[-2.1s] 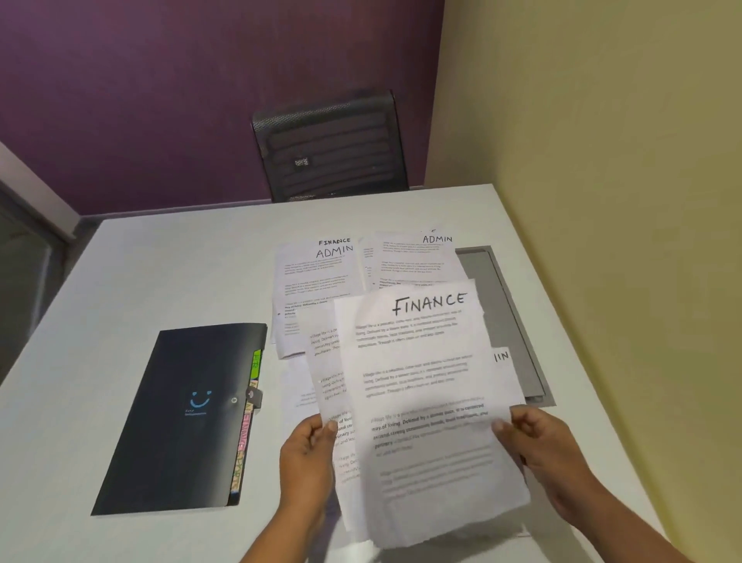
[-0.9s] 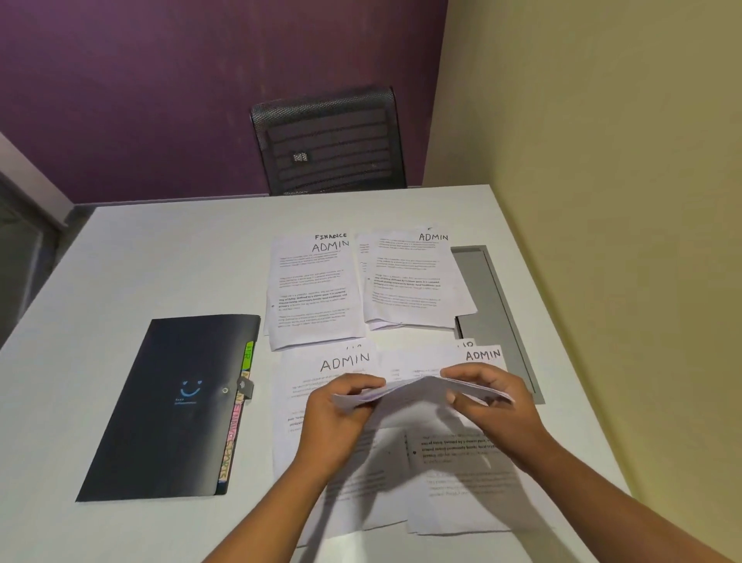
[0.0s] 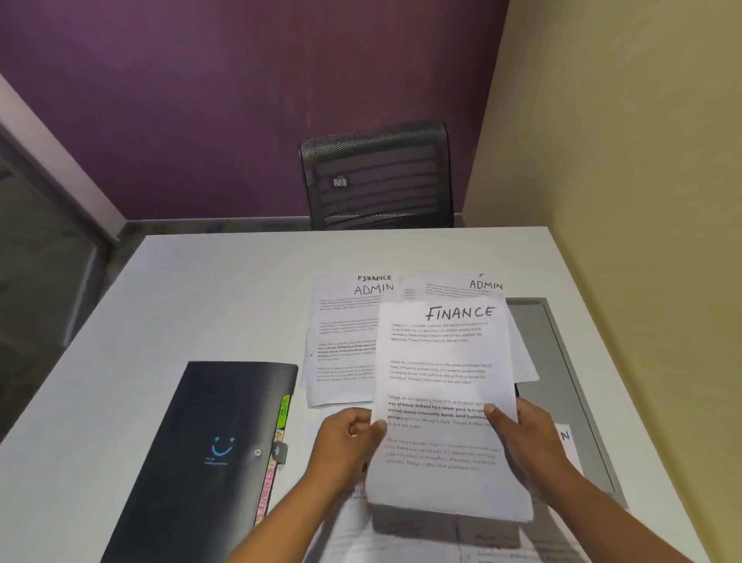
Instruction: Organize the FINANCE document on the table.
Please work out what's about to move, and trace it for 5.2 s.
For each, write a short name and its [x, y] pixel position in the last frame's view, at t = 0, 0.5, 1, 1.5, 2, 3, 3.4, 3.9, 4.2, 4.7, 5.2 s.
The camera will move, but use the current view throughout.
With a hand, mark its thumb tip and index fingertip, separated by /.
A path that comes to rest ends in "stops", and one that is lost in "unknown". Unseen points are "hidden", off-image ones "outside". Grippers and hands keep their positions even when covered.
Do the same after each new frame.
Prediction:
stack of FINANCE sheets: [446, 404] [440, 350] [446, 353] [445, 355] [447, 357] [441, 379] [437, 394] [440, 430] [461, 445] [457, 470] [459, 460]
sheet with small bold FINANCE heading: [351, 329] [351, 329] [356, 334] [356, 326] [350, 319] [409, 361] [433, 452] [442, 509] [459, 508] [455, 474] [458, 458]
left hand: [382, 424]/[385, 431] [326, 336]/[306, 343] [346, 356]/[322, 348] [337, 338]/[333, 328] [326, 309]/[312, 314] [336, 337]/[340, 329] [372, 434]/[364, 440] [377, 499]/[366, 446] [381, 490]/[382, 465] [402, 470]/[401, 453] [405, 426]/[408, 414]
right hand: [485, 407]/[478, 402] [467, 351]/[467, 356] [474, 353]/[473, 359] [473, 354]/[472, 355] [472, 354]/[473, 357] [461, 369]/[467, 374] [470, 450]/[459, 431] [506, 468]/[477, 452] [481, 514]/[490, 470] [495, 500]/[500, 467] [509, 445]/[499, 450]

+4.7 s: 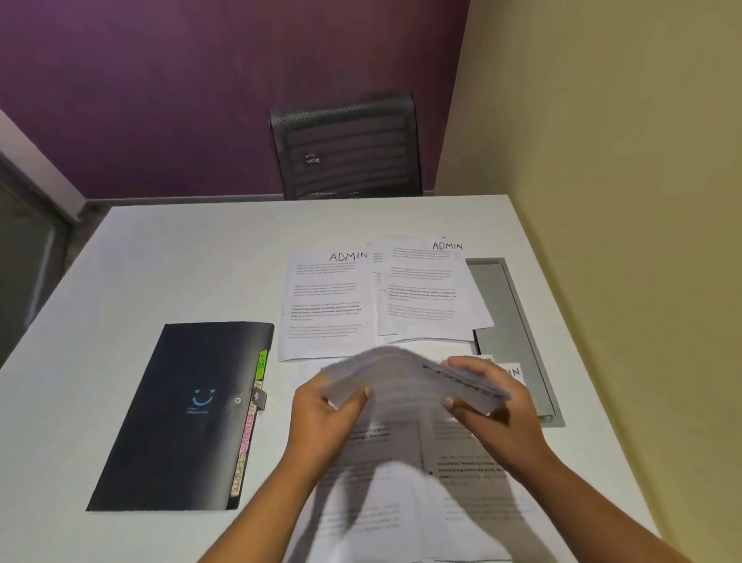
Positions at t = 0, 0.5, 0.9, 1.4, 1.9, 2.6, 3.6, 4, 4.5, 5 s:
stack of FINANCE sheets: [414, 383] [418, 381] [412, 346] [370, 315] [358, 337] stops
sheet with small bold FINANCE heading: [414, 390] [418, 381] [412, 346] [370, 315] [358, 337] stops
sheet with small ADMIN heading: [429, 288] [429, 288] [429, 288] [429, 288] [427, 284] [436, 300] [428, 307] [434, 313] [441, 306] [441, 306]
left hand: [368, 388]/[366, 373] [371, 354]/[373, 345] [367, 344]/[376, 341] [336, 324]/[336, 320] [330, 346]/[331, 341] stops
right hand: [446, 404]/[450, 377] [461, 368]/[453, 373] [454, 325]/[444, 330] [455, 297]/[476, 308] [458, 299]/[459, 313] [485, 311]/[493, 312] [445, 339]/[454, 337] [451, 323]/[488, 317] [460, 313]/[474, 312] [464, 315]/[467, 323]

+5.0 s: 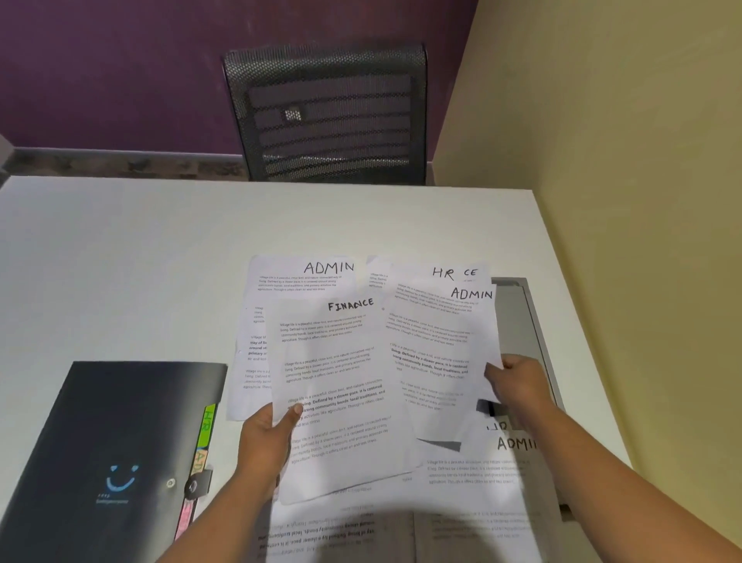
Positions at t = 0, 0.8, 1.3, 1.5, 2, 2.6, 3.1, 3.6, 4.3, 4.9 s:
stack of FINANCE sheets: [343, 391] [335, 397] [321, 465] [366, 500] [387, 512] [420, 523] [435, 531] outside outside [423, 529]
sheet with small bold FINANCE heading: [343, 391] [335, 397] [328, 469] [374, 527] [404, 559] outside outside hidden hidden hidden
sheet with large FINANCE heading: [441, 339] [598, 295] [493, 460] [411, 551] outside outside outside outside outside [421, 507]
left hand: [300, 406]/[300, 396] [298, 409]/[298, 401] [293, 494]/[295, 475] outside/[336, 533] outside/[346, 559] outside/[343, 561] outside outside outside [363, 550]/[361, 533]
right hand: [477, 365]/[480, 377] [642, 362]/[639, 363] [569, 551]/[565, 545] outside outside outside outside outside outside/[550, 555] outside

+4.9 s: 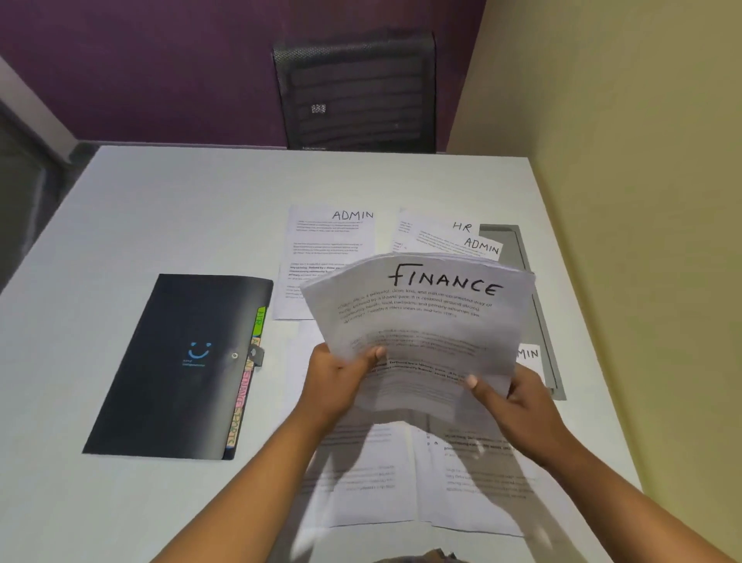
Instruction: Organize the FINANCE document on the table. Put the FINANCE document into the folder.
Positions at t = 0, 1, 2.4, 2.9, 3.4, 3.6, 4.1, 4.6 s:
stack of FINANCE sheets: [420, 337] [332, 390] [285, 364] [277, 349] [257, 347] [241, 344] [210, 336] [191, 349]
sheet with large FINANCE heading: [420, 340] [332, 390] [285, 364] [277, 349] [257, 347] [241, 344] [210, 336] [191, 349]
black smiley folder: [187, 363] [179, 364] [155, 355] [159, 364] [148, 372] [150, 372] [158, 366] [155, 365]
left hand: [379, 347]/[378, 336] [235, 424]/[195, 381] [179, 422]/[168, 370] [167, 433]/[173, 397] [147, 443]/[159, 402] [150, 446]/[162, 397] [169, 425]/[173, 382] [151, 410]/[159, 367]
right hand: [469, 375]/[461, 364] [377, 412]/[363, 418] [336, 384]/[320, 383] [325, 370]/[308, 365] [308, 364]/[292, 362] [296, 361]/[281, 357] [253, 349]/[242, 350] [221, 358]/[222, 357]

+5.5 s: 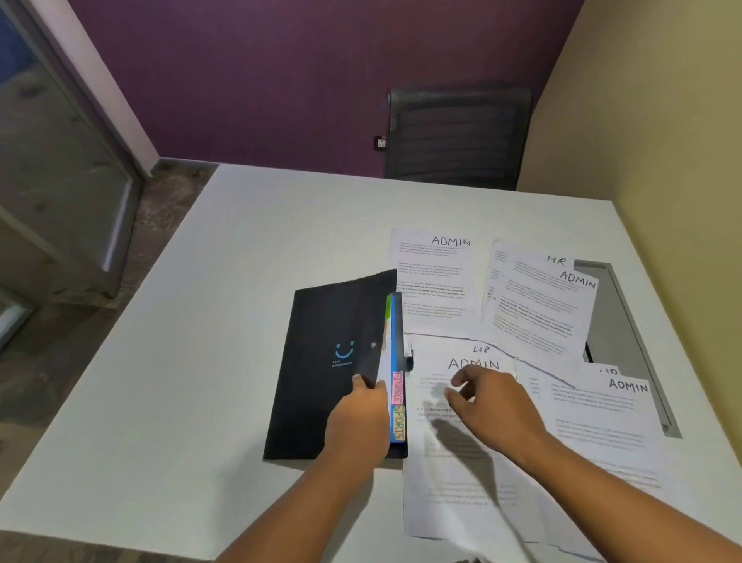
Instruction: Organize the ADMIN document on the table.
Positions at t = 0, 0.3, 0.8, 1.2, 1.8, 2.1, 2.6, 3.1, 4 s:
black smiley folder: [336, 369] [330, 371] [317, 367] stops
sheet with bold ADMIN heading: [603, 459] [603, 459] [603, 459] [603, 459] [646, 470] [668, 478] [647, 459] [632, 417] [580, 424]
sheet with wide ADMIN heading: [466, 443] [466, 443] [466, 443] [466, 443] [478, 441] [479, 435] [485, 444] [486, 411] [567, 383]
left hand: [390, 423]/[379, 385] [384, 448]/[389, 394] [412, 440]/[384, 423] [443, 443]/[403, 441] [429, 437]/[406, 438] [448, 437]/[418, 431] [429, 419]/[439, 436] [435, 387]/[442, 383] [534, 403]/[538, 390]
right hand: [447, 388]/[452, 386] [553, 473]/[555, 474] [630, 503]/[632, 497] [669, 487]/[691, 478] [703, 494]/[711, 508] [730, 506]/[733, 507] [696, 482]/[704, 490] [687, 447]/[672, 429] [625, 446]/[616, 428]

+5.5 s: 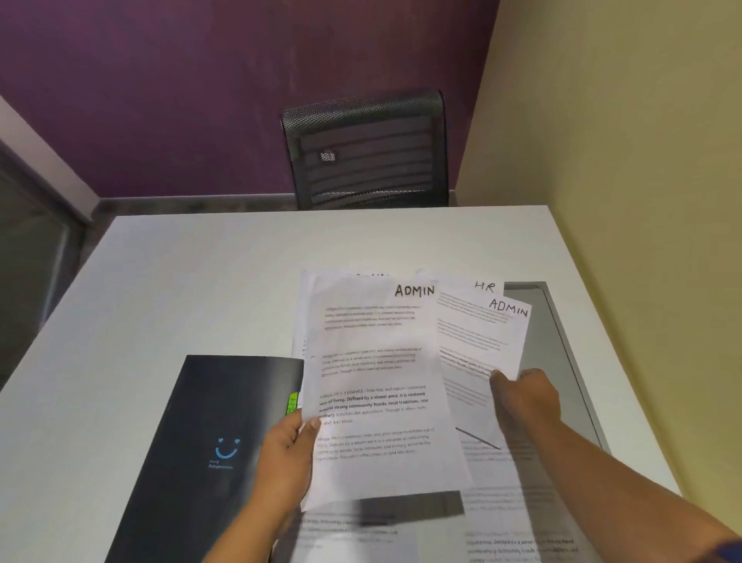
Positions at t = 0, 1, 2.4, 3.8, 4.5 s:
sheet with bold ADMIN heading: [380, 389] [275, 383] [326, 413] [452, 482] [454, 536]
sheet with small ADMIN heading: [470, 362] [361, 353] [453, 478] outside outside
sheet with thin ADMIN heading: [336, 331] [336, 331] [438, 407] [486, 544] outside
left hand: [318, 419]/[334, 412] [225, 432]/[236, 418] [293, 457]/[312, 450] [375, 454]/[386, 442] [373, 541]/[374, 552]
right hand: [494, 371]/[511, 383] [423, 348]/[420, 356] [513, 451]/[500, 433] outside outside

